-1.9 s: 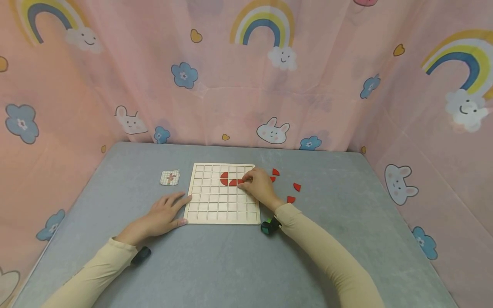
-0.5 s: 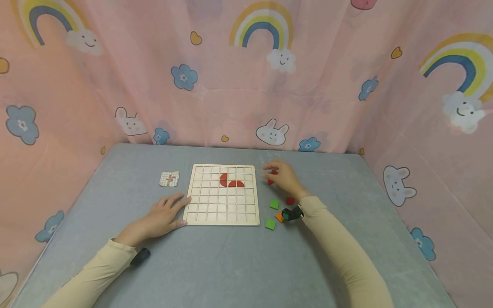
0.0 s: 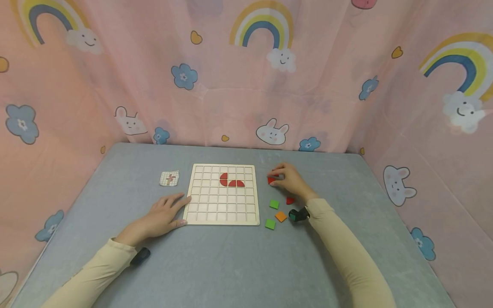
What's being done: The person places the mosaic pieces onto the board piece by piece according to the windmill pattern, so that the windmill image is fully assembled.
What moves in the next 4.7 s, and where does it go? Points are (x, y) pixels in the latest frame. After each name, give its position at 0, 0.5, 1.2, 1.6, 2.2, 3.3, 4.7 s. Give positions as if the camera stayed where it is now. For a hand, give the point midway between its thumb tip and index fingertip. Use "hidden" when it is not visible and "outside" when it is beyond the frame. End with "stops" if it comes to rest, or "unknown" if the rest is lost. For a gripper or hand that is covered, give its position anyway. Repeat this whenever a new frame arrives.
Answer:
red quarter-circle mosaic piece: (271, 181) (271, 180) (270, 181) (264, 180) (246, 183) (217, 187) (216, 190)
right hand: (276, 180) (277, 180) (275, 181) (270, 181) (253, 184) (224, 189) (225, 189)

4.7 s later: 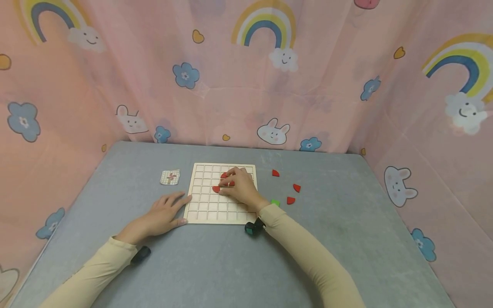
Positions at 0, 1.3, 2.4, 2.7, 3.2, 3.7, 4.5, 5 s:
right hand: (226, 188) (224, 189) (225, 188) (229, 187) (250, 183) (288, 181) (305, 187) (304, 188)

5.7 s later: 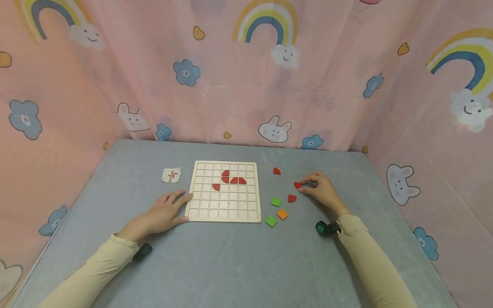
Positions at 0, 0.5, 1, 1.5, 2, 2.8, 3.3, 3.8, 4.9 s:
red quarter-circle mosaic piece: (297, 185) (288, 184) (258, 184) (236, 185) (226, 188) stops
right hand: (306, 186) (296, 184) (266, 184) (244, 184) (234, 187) (232, 183) (230, 188) stops

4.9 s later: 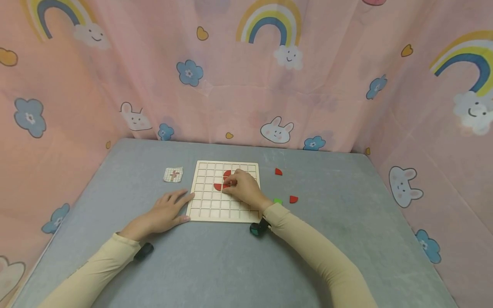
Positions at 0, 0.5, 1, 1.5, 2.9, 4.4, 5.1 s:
right hand: (230, 187) (230, 187) (230, 187) (233, 186) (283, 171) stops

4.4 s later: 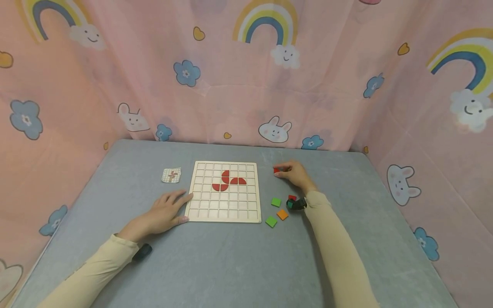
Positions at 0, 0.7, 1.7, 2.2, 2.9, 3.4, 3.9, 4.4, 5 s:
red quarter-circle mosaic piece: (277, 170) (277, 171) (276, 172) (268, 176) (253, 182) (246, 185) (240, 185) (234, 187) (233, 187)
right hand: (281, 170) (282, 171) (282, 172) (274, 176) (259, 183) (251, 185) (244, 186) (239, 187) (238, 188)

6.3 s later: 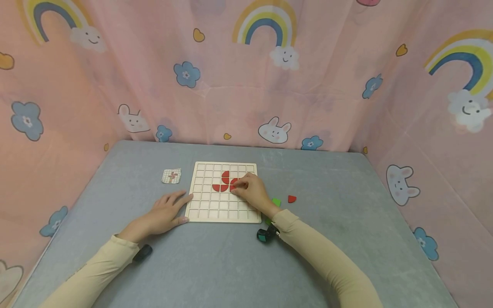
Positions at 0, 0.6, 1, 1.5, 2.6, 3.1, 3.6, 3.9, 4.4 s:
red quarter-circle mosaic piece: (292, 199) (292, 199) (292, 199) hidden (291, 198) (291, 199) (291, 198) (292, 198) (281, 197)
right hand: (239, 188) (239, 188) (243, 184) (268, 177) (298, 197) (298, 198) (298, 198) (297, 198) (287, 197)

